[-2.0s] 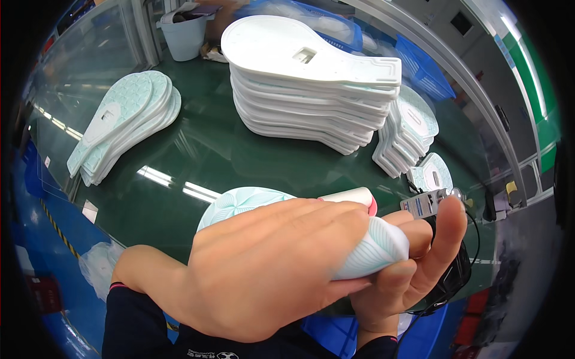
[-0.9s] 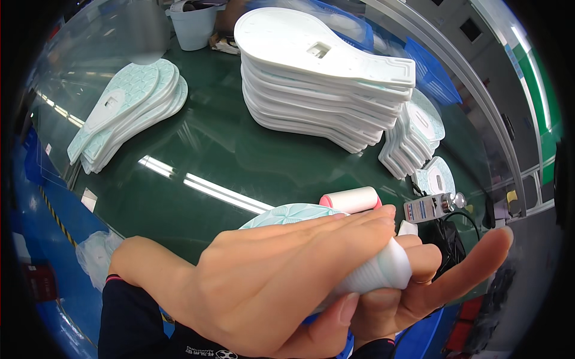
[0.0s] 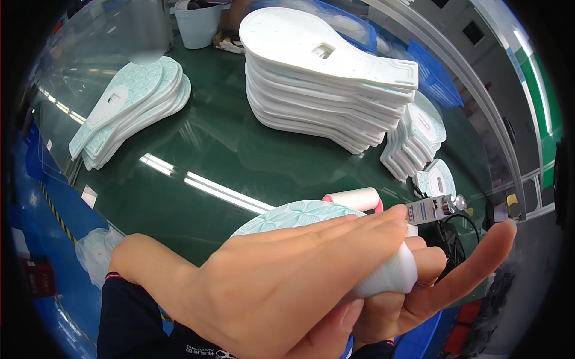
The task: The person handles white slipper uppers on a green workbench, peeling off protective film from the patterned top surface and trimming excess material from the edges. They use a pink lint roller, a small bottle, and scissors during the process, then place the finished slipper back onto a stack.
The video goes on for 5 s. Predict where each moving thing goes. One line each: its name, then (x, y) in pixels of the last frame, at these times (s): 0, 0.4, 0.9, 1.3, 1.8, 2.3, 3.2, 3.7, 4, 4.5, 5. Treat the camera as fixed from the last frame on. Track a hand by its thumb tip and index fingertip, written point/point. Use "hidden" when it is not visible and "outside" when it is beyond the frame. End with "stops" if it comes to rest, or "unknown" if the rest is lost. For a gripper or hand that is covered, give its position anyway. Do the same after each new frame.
white paddle-shaped piece with teal leaf pattern: (323, 244) (320, 239) (327, 240) (323, 241) (324, 234) (326, 231) (328, 225) (325, 231) stops
left hand: (343, 296)/(389, 222) (346, 279)/(378, 213) (367, 288)/(393, 210) (393, 299)/(399, 208) (353, 275)/(392, 204) (363, 272)/(396, 203) (321, 255)/(382, 201) (319, 252)/(381, 203) (321, 263)/(383, 207) (317, 263)/(383, 204) (319, 241)/(378, 202)
right hand: (332, 286)/(467, 225) (334, 289)/(483, 217) (335, 290)/(484, 214) (396, 313)/(482, 218) (399, 301)/(470, 207) (393, 279)/(463, 198) (382, 266)/(465, 178) (375, 281)/(461, 184) (372, 282)/(458, 181) (367, 277)/(459, 183) (362, 263)/(451, 175)

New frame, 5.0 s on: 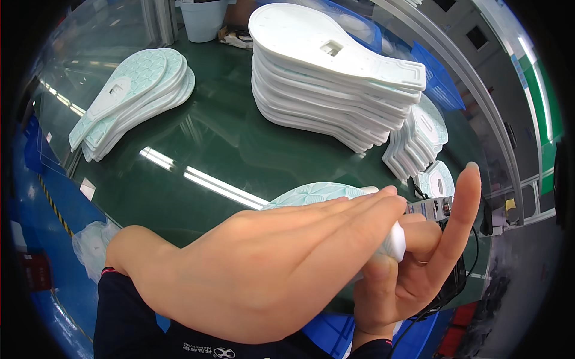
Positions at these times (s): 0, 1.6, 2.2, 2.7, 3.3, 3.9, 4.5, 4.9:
white paddle-shaped piece with teal leaf pattern: (331, 229) (350, 253) (353, 270) (318, 283) (308, 270) (312, 274) (346, 200) (323, 202)
left hand: (327, 239)/(389, 201) (349, 307)/(405, 222) (366, 316)/(407, 233) (368, 317)/(362, 268) (355, 293)/(355, 262) (357, 293)/(356, 262) (346, 296)/(355, 263) (340, 291)/(333, 277)
right hand: (377, 263)/(458, 177) (420, 287)/(462, 186) (438, 293)/(444, 176) (389, 313)/(409, 195) (367, 322)/(390, 238) (393, 323)/(404, 220) (428, 268)/(458, 192) (414, 277)/(453, 194)

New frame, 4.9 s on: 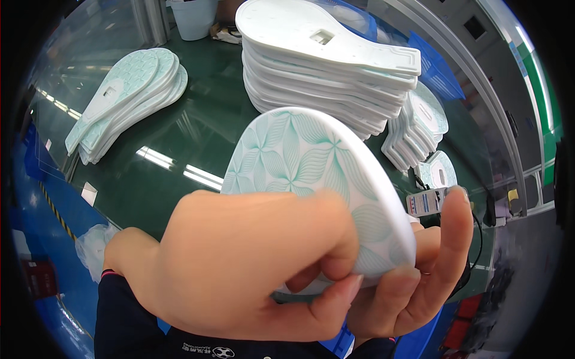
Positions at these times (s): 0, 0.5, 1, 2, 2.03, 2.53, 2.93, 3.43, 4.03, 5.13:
white paddle-shaped piece with teal leaf pattern: (314, 193) (320, 200) (326, 189) (318, 242) (321, 246) (328, 313) (325, 315) (318, 316) (328, 321) (315, 297)
left hand: (334, 287)/(325, 272) (332, 287)/(321, 269) (336, 275)/(351, 261) (333, 261)/(326, 231) (334, 260)/(327, 231) (326, 304)/(326, 277) (347, 331)/(330, 303) (344, 322)/(324, 297) (351, 339)/(341, 320) (356, 299)/(352, 255)
right hand: (412, 272)/(454, 183) (410, 273)/(454, 180) (430, 250)/(459, 175) (364, 247)/(411, 185) (362, 247)/(408, 186) (367, 287)/(410, 191) (396, 356)/(425, 202) (388, 302)/(407, 187) (380, 319)/(394, 187) (405, 252)/(400, 155)

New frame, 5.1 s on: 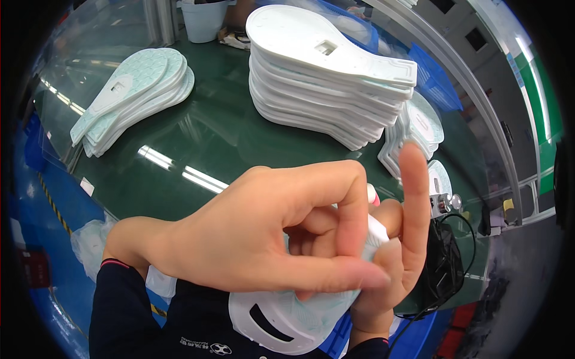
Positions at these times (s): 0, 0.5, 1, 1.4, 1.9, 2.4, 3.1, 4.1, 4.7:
white paddle-shaped piece with teal leaf pattern: (310, 287) (331, 217) (277, 225) (259, 215) (256, 216) (251, 216) (258, 218) stops
left hand: (349, 289)/(344, 246) (371, 287)/(386, 161) (348, 241)/(355, 203) (360, 229)/(381, 197) (352, 238)/(365, 207) (345, 238)/(358, 208) (349, 235)/(362, 209) (344, 232)/(354, 207) (351, 225)/(369, 203)
right hand: (394, 242)/(391, 156) (422, 241)/(434, 165) (397, 293)/(394, 221) (366, 296)/(392, 247) (363, 289)/(392, 251) (358, 290)/(386, 248) (345, 287)/(379, 248) (342, 279)/(374, 247) (338, 283)/(370, 245)

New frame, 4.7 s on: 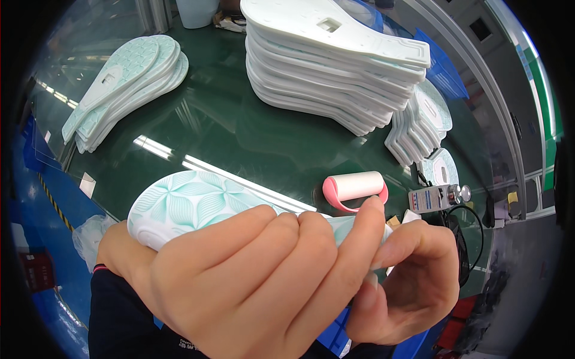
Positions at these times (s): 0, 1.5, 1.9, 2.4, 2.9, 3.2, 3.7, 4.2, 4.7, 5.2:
white paddle-shaped piece with teal leaf pattern: (256, 218) (336, 253) (338, 257) (334, 259) (346, 261) (379, 219) (417, 223) (409, 253) (386, 251) (402, 270)
left hand: (364, 226)/(387, 201) (388, 291)/(403, 214) (357, 295)/(395, 229) (302, 289)/(370, 235) (313, 271)/(356, 214) (376, 200)/(342, 89) (299, 238)/(267, 139) (303, 281)/(290, 190) (333, 246)/(323, 196) (331, 271)/(309, 216)
right hand: (347, 293)/(384, 248) (415, 288)/(471, 225) (409, 289)/(463, 233) (422, 287)/(448, 246) (414, 281)/(453, 221) (466, 221)/(474, 149) (454, 277)/(484, 219) (437, 311)/(484, 214) (461, 226)/(460, 210) (501, 262)/(474, 248)

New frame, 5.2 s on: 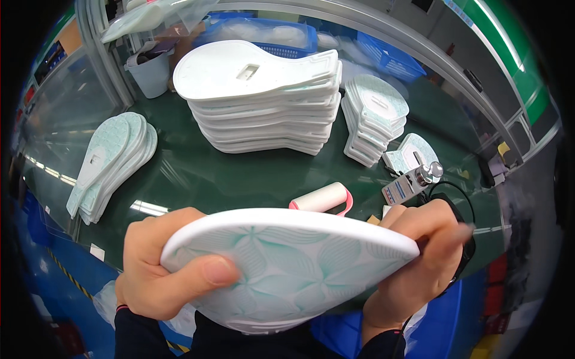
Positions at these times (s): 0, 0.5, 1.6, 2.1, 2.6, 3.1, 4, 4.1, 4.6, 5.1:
white paddle-shaped piece with teal leaf pattern: (283, 265) (272, 255) (270, 264) (257, 231) (299, 250) (297, 160) (256, 170) (250, 174) (249, 178) (262, 213)
left hand: (229, 269)/(225, 238) (216, 267)/(218, 223) (298, 274)/(286, 222) (157, 172)/(209, 182) (210, 265)/(226, 222) (203, 228)/(212, 156) (125, 171)/(143, 128) (119, 175)/(138, 130) (119, 184)/(138, 136) (160, 208)/(173, 166)
right hand: (422, 240)/(389, 233) (421, 239)/(386, 235) (305, 246)/(315, 227) (377, 200)/(373, 161) (408, 201)/(400, 165) (439, 162)/(425, 135) (416, 220)/(423, 184) (416, 222)/(422, 186) (415, 229)/(426, 188) (390, 202)/(362, 175)

